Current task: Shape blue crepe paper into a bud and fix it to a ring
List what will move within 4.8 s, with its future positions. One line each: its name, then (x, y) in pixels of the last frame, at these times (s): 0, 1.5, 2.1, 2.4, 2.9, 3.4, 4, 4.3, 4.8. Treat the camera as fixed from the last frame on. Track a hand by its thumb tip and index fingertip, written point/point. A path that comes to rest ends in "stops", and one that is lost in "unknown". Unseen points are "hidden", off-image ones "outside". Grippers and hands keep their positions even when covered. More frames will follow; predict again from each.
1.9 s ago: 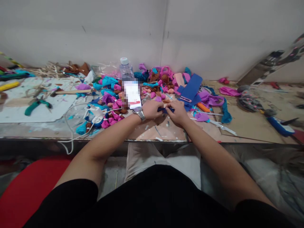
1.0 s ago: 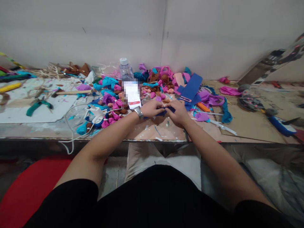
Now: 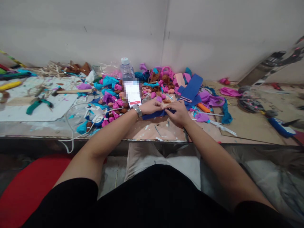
dark blue crepe paper strip: (159, 114) (165, 112) stops

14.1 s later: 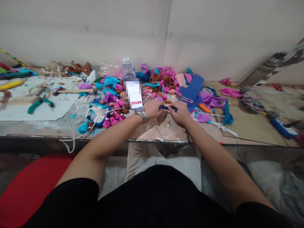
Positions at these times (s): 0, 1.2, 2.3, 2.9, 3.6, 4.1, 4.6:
left hand: (161, 109)/(163, 108) (164, 108)/(163, 110) (165, 109)/(163, 109) (165, 109)/(165, 112) (166, 109)/(164, 113) (164, 111)/(166, 114) (170, 108)/(166, 113)

